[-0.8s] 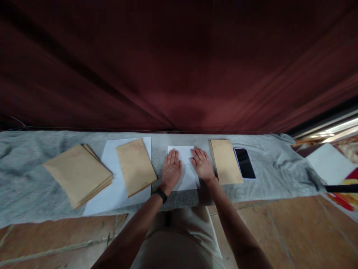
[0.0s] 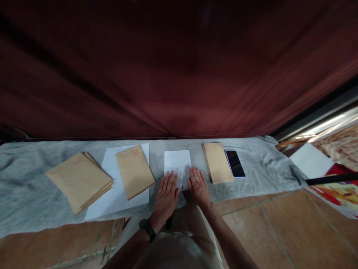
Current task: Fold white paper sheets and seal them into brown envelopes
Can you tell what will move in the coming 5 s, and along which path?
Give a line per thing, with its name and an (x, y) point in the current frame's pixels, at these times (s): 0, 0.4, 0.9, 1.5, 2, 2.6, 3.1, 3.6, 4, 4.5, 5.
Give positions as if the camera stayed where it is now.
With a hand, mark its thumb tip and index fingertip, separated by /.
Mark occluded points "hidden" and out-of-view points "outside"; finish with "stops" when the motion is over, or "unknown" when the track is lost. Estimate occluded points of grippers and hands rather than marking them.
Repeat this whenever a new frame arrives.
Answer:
left hand: (177, 190)/(176, 176) (174, 199)/(174, 184) (178, 204)/(176, 186) (179, 203)/(176, 184) (175, 199)/(175, 184) (178, 180)/(174, 168) (178, 168)/(175, 158) (177, 164)/(176, 155) (172, 166)/(168, 157) (176, 185)/(173, 173) (170, 172)/(167, 167)
right hand: (188, 182)/(188, 170) (187, 190)/(187, 178) (187, 187)/(188, 176) (188, 186)/(189, 175) (182, 182)/(181, 171) (188, 178)/(187, 168) (185, 165)/(186, 156) (182, 163)/(181, 154) (185, 161)/(187, 152) (187, 183)/(187, 172) (190, 161)/(189, 161)

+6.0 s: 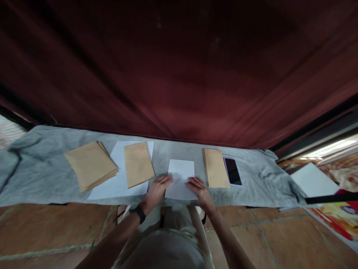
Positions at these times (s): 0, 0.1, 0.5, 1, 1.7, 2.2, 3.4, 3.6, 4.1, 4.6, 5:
folded white paper sheet: (181, 179) (181, 179) (182, 177) (182, 179) (182, 179) (183, 173) (182, 169) stops
left hand: (163, 188)/(175, 183) (161, 192)/(173, 187) (183, 192)/(189, 185) (172, 202)/(182, 193) (169, 198)/(175, 195) (170, 187)/(171, 186) (173, 164)/(171, 166) stops
right hand: (192, 196)/(186, 185) (193, 198)/(187, 187) (193, 202)/(187, 192) (194, 202)/(187, 192) (195, 199)/(189, 194) (194, 188)/(191, 189) (194, 168)/(195, 172) (194, 168)/(195, 171) (194, 167)/(195, 170) (194, 167)/(196, 167) (186, 173)/(186, 167)

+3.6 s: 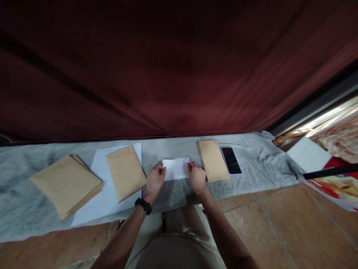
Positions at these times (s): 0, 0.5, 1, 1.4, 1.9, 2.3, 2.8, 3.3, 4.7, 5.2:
left hand: (164, 168)/(164, 171) (164, 168)/(163, 169) (164, 168)/(163, 169) (164, 168)/(163, 169) (164, 168)/(163, 169) (164, 168)/(163, 169) (164, 168)/(163, 169) (163, 168)/(162, 168) (177, 180)/(176, 170) (177, 174)/(178, 163)
right hand: (190, 165)/(192, 167) (189, 164)/(192, 166) (189, 164)/(192, 164) (182, 173)/(181, 166) (181, 174)/(181, 165) (172, 180)/(172, 170) (176, 178)/(176, 169) (180, 175)/(183, 165) (191, 169)/(189, 166) (187, 164)/(183, 169)

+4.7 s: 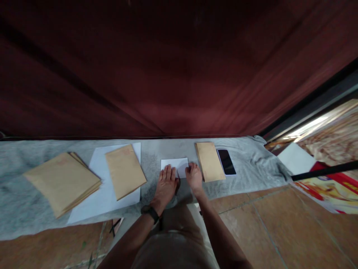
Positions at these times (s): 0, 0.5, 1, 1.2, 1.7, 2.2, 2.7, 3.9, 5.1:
folded white paper sheet: (175, 167) (177, 163) (176, 174) (177, 177) (178, 176) (178, 175) (177, 177) stops
brown envelope: (125, 171) (125, 171) (125, 171) (125, 171) (125, 171) (125, 171) (125, 171) (127, 170) (81, 201)
left hand: (175, 180)/(174, 170) (176, 173)/(178, 163) (167, 175)/(167, 174) (165, 182)/(164, 182) (163, 186)/(163, 181) (178, 183)/(174, 172) (173, 186)/(168, 173) unknown
right hand: (189, 169)/(187, 166) (187, 163)/(182, 168) (185, 176)/(184, 176) (189, 176)/(188, 172) (173, 185)/(173, 174) (180, 185)/(179, 173) (182, 187)/(185, 174) (139, 182)/(141, 188) (129, 213)/(132, 207)

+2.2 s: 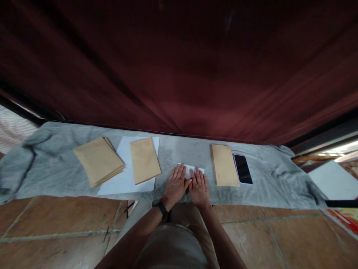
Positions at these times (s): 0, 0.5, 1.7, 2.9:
brown envelope: (145, 159) (145, 159) (147, 159) (113, 177)
right hand: (191, 182)/(191, 171) (193, 185)/(198, 173) (156, 172)/(157, 177) (147, 195)/(149, 191)

